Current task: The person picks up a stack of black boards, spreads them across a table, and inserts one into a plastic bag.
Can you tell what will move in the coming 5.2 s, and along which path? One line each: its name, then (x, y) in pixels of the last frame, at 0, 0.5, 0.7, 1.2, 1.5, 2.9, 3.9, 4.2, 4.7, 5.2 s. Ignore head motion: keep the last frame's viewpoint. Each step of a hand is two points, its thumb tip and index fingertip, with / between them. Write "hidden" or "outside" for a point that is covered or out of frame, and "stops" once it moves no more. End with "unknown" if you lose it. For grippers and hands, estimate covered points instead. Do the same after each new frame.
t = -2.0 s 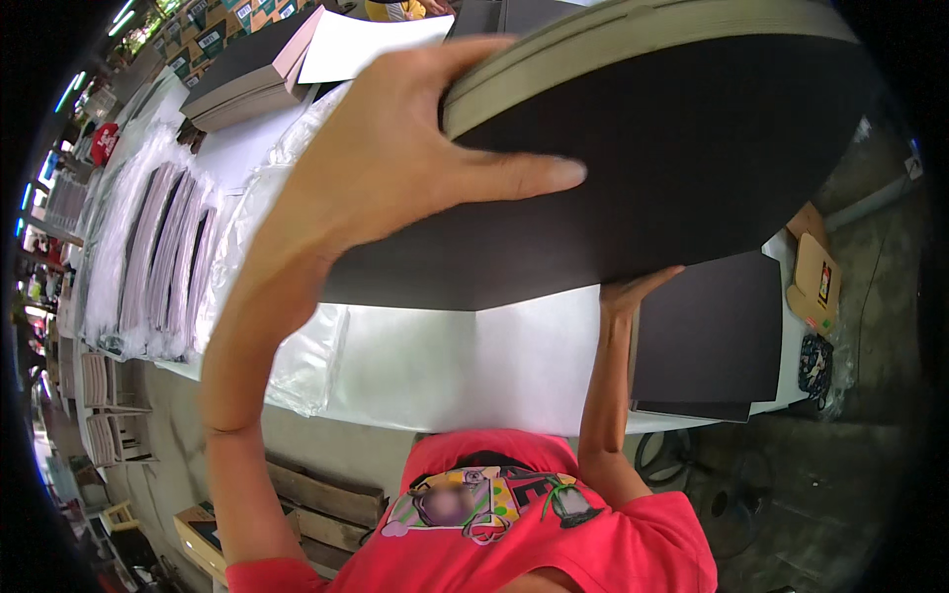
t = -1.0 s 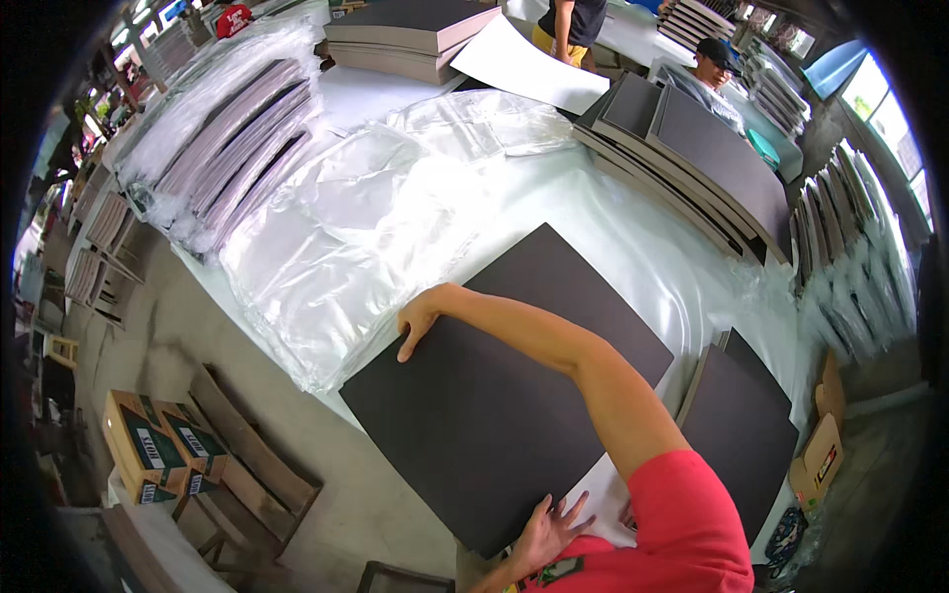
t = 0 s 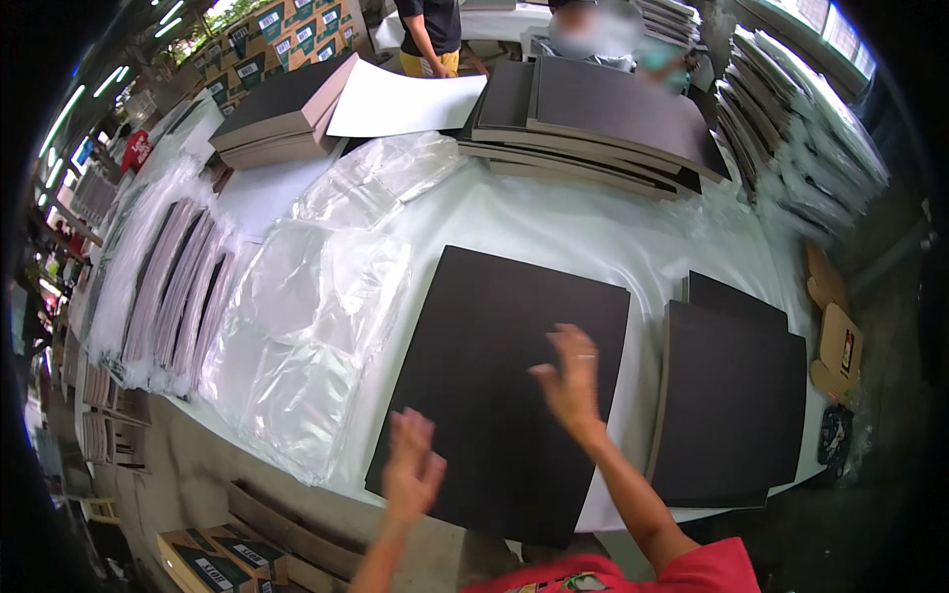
clear plastic bag: (304, 344) (304, 344) (304, 344) (321, 338) (317, 361) (294, 374) (287, 374) (286, 373) (220, 235) (141, 370)
left hand: (450, 459)/(437, 422) (411, 399)/(407, 375) (402, 347)/(372, 314) (342, 257)/(341, 244) (324, 286)/(336, 282) (286, 305)/(308, 262) (284, 304)/(306, 262) (280, 293)/(302, 253) (130, 189)/(133, 175) (259, 333)/(274, 300)
right hand: (536, 376)/(553, 342) (609, 381)/(625, 366) (616, 381)/(635, 368) (451, 349)/(457, 331) (329, 321)/(330, 276) (313, 327)/(301, 318) (311, 330)/(296, 322) (300, 327)/(286, 316) (354, 304)/(349, 287) (359, 282)/(366, 260)

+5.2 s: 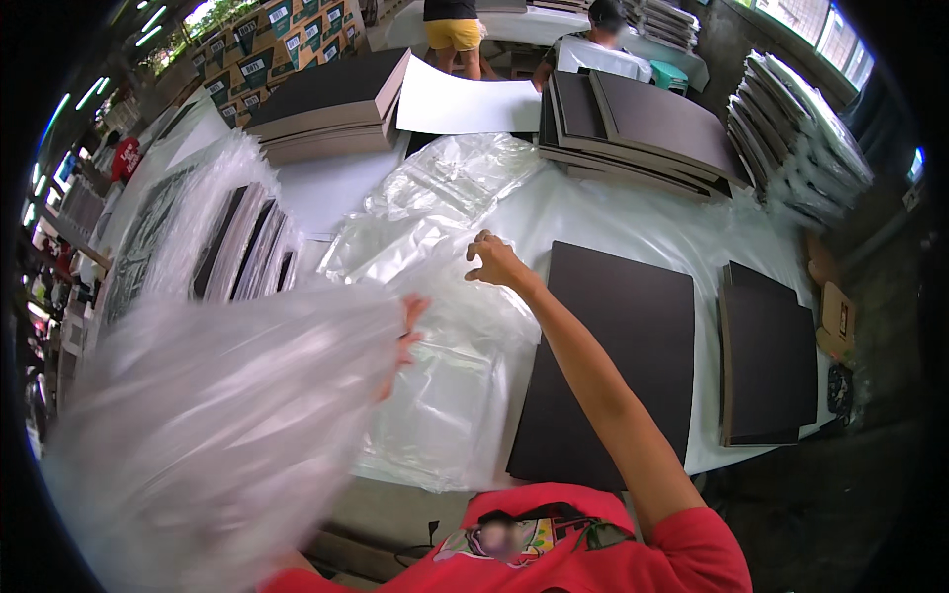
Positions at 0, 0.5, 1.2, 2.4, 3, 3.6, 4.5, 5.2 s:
clear plastic bag: (230, 408) (440, 340) (562, 417) (636, 429) (649, 456) (571, 473) (702, 431) (570, 446)
left hand: (436, 337)/(443, 300) (461, 322)/(465, 271) (551, 377)/(541, 286) (597, 326)/(653, 269) (656, 451)/(662, 404) (310, 466)/(338, 387) (560, 538)/(574, 522) (327, 450)/(345, 409)
right hand: (469, 281)/(472, 258) (491, 357)/(492, 330) (592, 309)/(596, 297) (660, 448)/(663, 450) (722, 383)/(732, 373) (680, 385)/(652, 383) (785, 345)/(769, 325) (683, 427)/(669, 415)

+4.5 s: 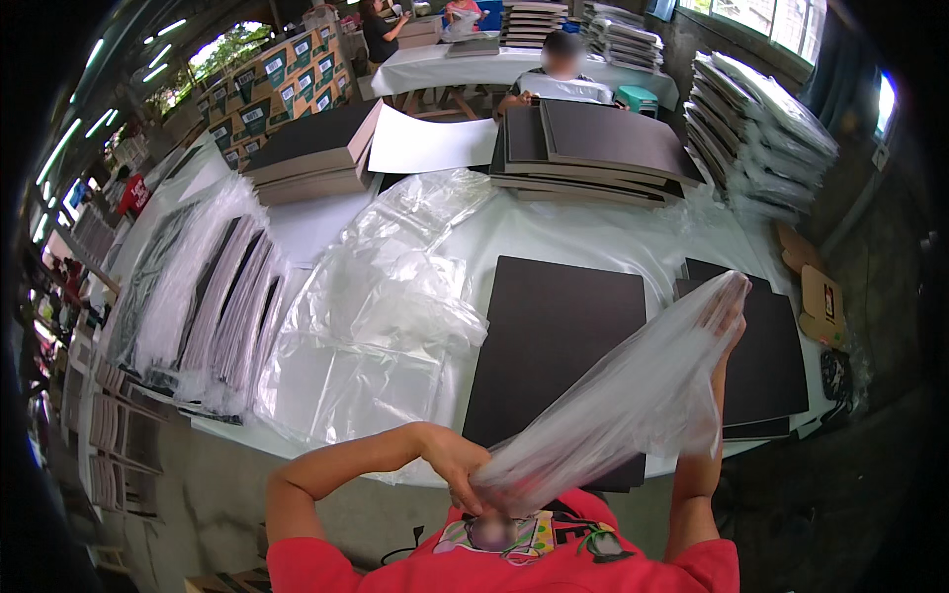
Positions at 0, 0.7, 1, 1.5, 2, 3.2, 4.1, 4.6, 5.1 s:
clear plastic bag: (623, 400) (465, 403) (458, 391) (445, 368) (539, 360) (556, 304) (560, 303) (562, 293) (573, 288)
left hand: (476, 507)/(499, 499) (259, 376)/(268, 331) (284, 362)/(269, 318) (283, 327)/(290, 291) (406, 342)/(407, 306) (474, 281)/(478, 260) (482, 265)/(501, 256) (481, 252)/(495, 243) (486, 275)/(498, 285)
right hand: (715, 310)/(695, 295) (615, 407)/(604, 400) (618, 448)/(576, 440) (626, 420)/(603, 402) (703, 379)/(692, 348) (634, 307)/(638, 284) (633, 304)/(629, 281) (645, 284)/(644, 272) (655, 284)/(646, 285)

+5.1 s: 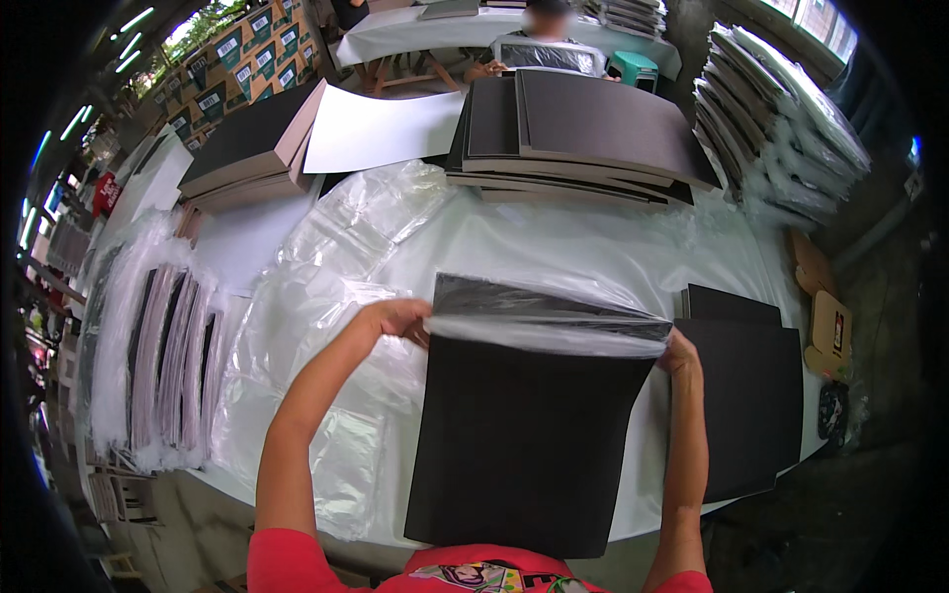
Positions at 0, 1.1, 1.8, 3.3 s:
single black board: (526, 415) (520, 410) (532, 434) (532, 434)
clear plastic bag: (546, 319) (519, 407) (532, 429) (532, 429)
clear plastic bag: (319, 385) (319, 385) (336, 359) (427, 436)
left hand: (432, 317)/(449, 325) (397, 500)/(407, 494) (355, 321)/(347, 314) (344, 481)/(318, 395)
right hand: (650, 318)/(638, 317) (620, 520)/(625, 511) (571, 474)/(576, 446) (451, 418)/(446, 397)

